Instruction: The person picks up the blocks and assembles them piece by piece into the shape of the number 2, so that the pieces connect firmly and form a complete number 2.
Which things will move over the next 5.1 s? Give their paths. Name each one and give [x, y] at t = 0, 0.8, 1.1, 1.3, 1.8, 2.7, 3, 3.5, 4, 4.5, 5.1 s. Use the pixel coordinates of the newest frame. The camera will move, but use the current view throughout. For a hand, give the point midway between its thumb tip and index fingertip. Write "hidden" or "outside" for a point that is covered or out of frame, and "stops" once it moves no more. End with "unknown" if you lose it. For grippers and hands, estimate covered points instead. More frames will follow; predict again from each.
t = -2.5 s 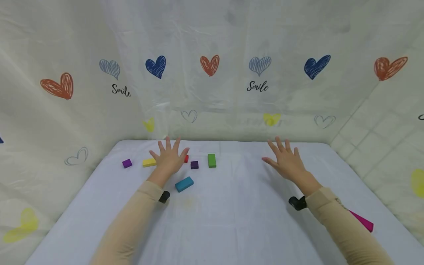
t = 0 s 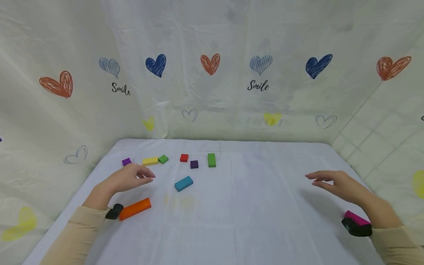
long orange block: [135, 209] [135, 209] [135, 209] [135, 209] [135, 209] [135, 208] [135, 208] [138, 205] [143, 202] [151, 198] [163, 196]
long magenta block: [358, 220] [358, 220] [358, 220] [358, 220] [359, 222] [358, 221] [357, 221] [351, 216] [342, 211] [332, 207] [318, 204]
left hand: [158, 181] [148, 198] [148, 201] [148, 204] [148, 208] [147, 209] [147, 209] [149, 207] [154, 203] [162, 199] [175, 197]
right hand: [317, 182] [341, 201] [345, 207] [345, 211] [350, 215] [361, 222] [359, 221] [352, 218] [344, 210] [334, 206] [319, 205]

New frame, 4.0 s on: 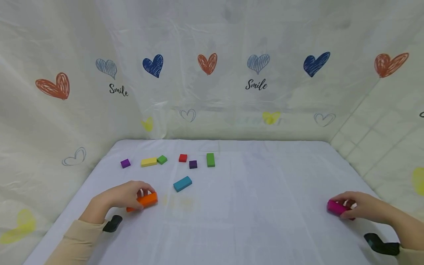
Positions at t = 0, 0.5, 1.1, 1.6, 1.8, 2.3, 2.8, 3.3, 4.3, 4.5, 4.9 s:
long orange block: [142, 202] [149, 199] [162, 197] [173, 197] [176, 198] [182, 197] [189, 197] [191, 197] [198, 194] stops
long magenta block: [341, 210] [331, 205] [317, 202] [307, 201] [304, 201] [294, 201] [284, 200] [276, 199] [263, 196] [261, 194] [255, 193]
left hand: [153, 204] [160, 200] [173, 198] [184, 198] [187, 199] [193, 199] [200, 198] [203, 199] [210, 197] stops
right hand: [343, 208] [333, 204] [318, 203] [308, 203] [304, 203] [294, 203] [284, 203] [275, 202] [263, 198] [261, 196] [255, 195]

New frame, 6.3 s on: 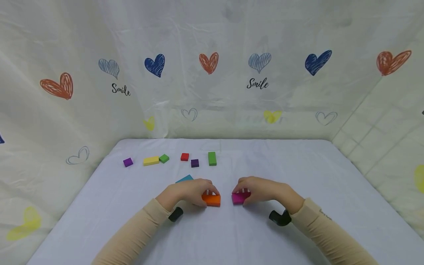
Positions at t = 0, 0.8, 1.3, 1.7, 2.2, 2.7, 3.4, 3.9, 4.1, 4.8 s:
left hand: [218, 202] [220, 203] [216, 203] [207, 203] [209, 203] [211, 203] [212, 203] [211, 202] [210, 198] [191, 178]

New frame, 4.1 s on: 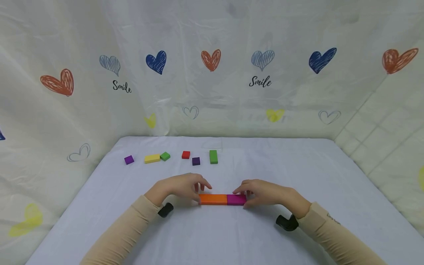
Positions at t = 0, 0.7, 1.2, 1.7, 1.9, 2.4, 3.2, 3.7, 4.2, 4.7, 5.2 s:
blue rectangular block: [187, 178] [186, 181] [189, 180] [193, 179] [192, 180] [194, 180] [201, 183] [206, 184] [209, 185] stops
left hand: [211, 197] [193, 177] [196, 178] [200, 178] [200, 179] [199, 180] [207, 182] [211, 184] [215, 185] stops

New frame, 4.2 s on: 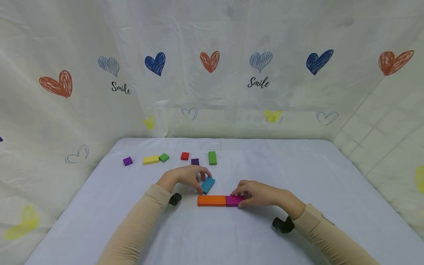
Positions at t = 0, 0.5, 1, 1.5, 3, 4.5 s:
left hand: [213, 186] [215, 183] [215, 185] [214, 186] [215, 186] [210, 175]

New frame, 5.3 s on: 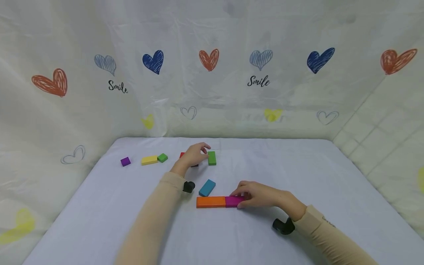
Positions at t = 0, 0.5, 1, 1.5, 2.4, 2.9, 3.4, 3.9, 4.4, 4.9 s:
green rectangular block: [212, 158] [212, 158] [212, 158] [211, 158] [211, 163] [212, 167] [214, 168] [217, 171] stops
left hand: [215, 152] [216, 156] [217, 158] [216, 159] [217, 163] [218, 167] [221, 168] [223, 171] stops

